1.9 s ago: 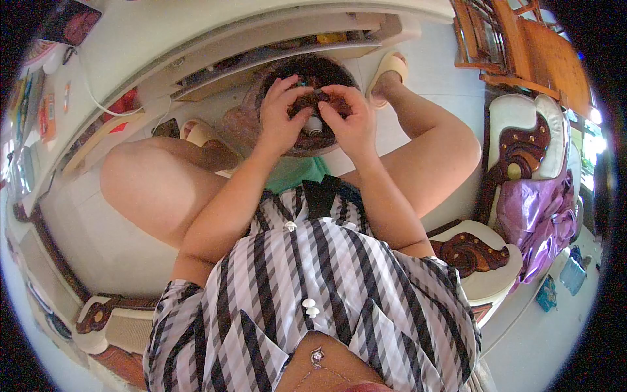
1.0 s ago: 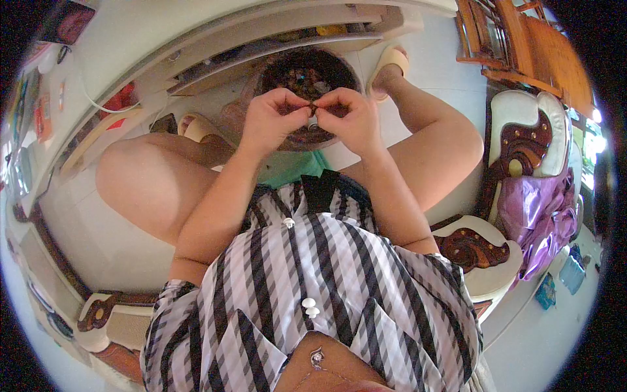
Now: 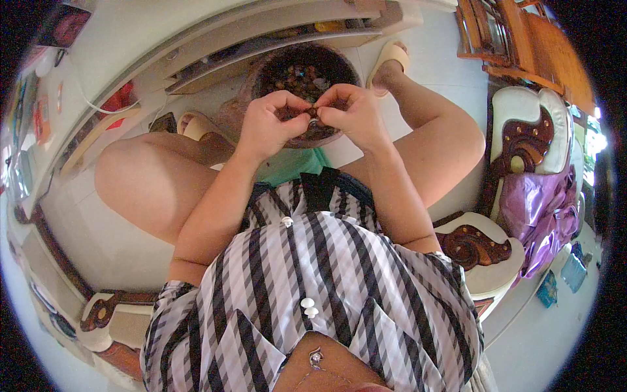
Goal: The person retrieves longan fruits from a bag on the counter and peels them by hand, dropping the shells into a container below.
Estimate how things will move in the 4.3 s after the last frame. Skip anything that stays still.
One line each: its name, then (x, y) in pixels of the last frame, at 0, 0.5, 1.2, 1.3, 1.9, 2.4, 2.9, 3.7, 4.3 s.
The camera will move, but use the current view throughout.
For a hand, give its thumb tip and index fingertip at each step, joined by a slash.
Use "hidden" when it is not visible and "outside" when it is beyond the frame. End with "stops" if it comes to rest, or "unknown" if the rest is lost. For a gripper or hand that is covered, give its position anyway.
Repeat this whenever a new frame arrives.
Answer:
small brown dried longan: (312, 112) (313, 106) (311, 103) (310, 104) (307, 103) stops
left hand: (305, 117)/(304, 111) (302, 110)/(306, 100) (305, 111)/(304, 100) (305, 111)/(305, 100) (301, 109)/(300, 99) (303, 107)/(303, 94) stops
right hand: (320, 113)/(320, 107) (323, 108)/(323, 100) (317, 110)/(316, 101) (316, 108)/(314, 99) (318, 109)/(319, 99) (318, 102)/(316, 100) (326, 94)/(321, 90) (315, 106)/(318, 99) (330, 90)/(326, 92)

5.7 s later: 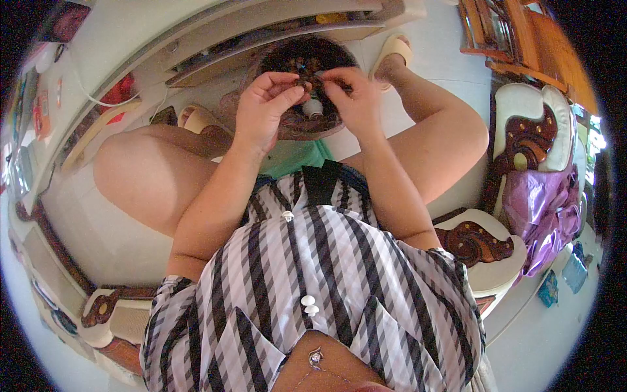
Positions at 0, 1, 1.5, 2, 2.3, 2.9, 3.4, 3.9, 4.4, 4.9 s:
small brown dried longan: (304, 85) (309, 102) (311, 100) (312, 107) (311, 100) (313, 110) (311, 102) (308, 102) (313, 109) (314, 104)
left hand: (299, 90)/(296, 79) (307, 111)/(302, 101) (309, 110)/(307, 96) (307, 116)/(309, 105) (308, 111)/(309, 98) (309, 117)/(307, 108) (306, 112)/(304, 98) (305, 108)/(301, 97) (308, 118)/(309, 105) (306, 112)/(308, 99)
right hand: (324, 88)/(325, 78) (318, 107)/(318, 98) (320, 104)/(322, 96) (320, 107)/(320, 101) (320, 101)/(320, 94) (321, 111)/(319, 104) (322, 101)/(317, 95) (318, 107)/(318, 98) stops

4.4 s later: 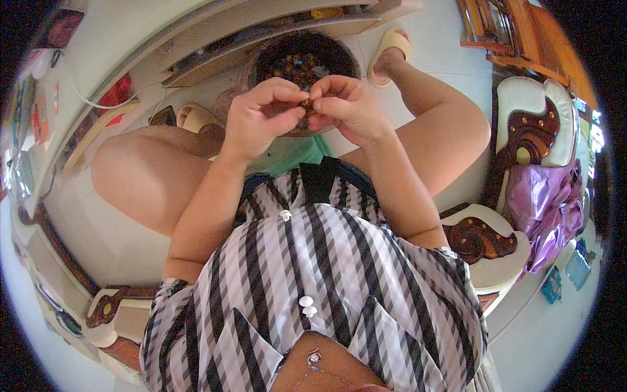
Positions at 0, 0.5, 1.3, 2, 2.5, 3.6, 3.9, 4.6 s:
left hand: (302, 114)/(302, 101) (300, 107)/(301, 94) (299, 114)/(300, 101) (300, 110)/(299, 97) (300, 114)/(299, 102) (296, 106)/(295, 100) (294, 96)/(294, 91) (293, 93)/(295, 90)

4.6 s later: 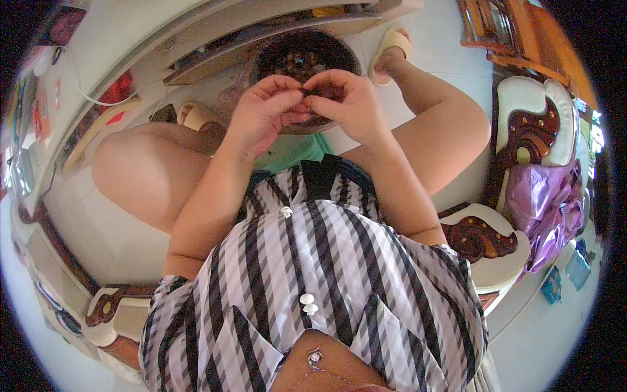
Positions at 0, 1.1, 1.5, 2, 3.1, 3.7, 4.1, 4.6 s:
small brown dried longan: (305, 94) (321, 76) (319, 76) (311, 82) hidden hidden hidden hidden
small brown dried longan: hidden hidden hidden hidden hidden hidden outside (319, 67)
left hand: (294, 90)/(296, 87) (310, 77)/(313, 70) (299, 74)/(306, 74) (301, 79)/(307, 79) (310, 88)/(315, 79) (317, 94)/(324, 86) (315, 93)/(321, 86) (302, 85)/(304, 73)
right hand: (311, 99)/(310, 89) (330, 77)/(322, 66) (330, 76)/(322, 61) (317, 88)/(317, 71) unknown

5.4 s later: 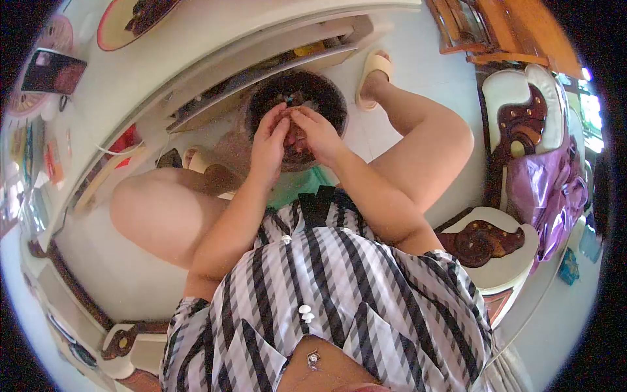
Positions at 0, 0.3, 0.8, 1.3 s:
left hand: (284, 119)/(285, 106) (294, 124)/(293, 113) (293, 126)/(287, 122) (292, 123)/(286, 114)
right hand: (295, 111)/(286, 117) (301, 108)/(290, 118) (301, 112)/(298, 110) (303, 110)/(302, 107)

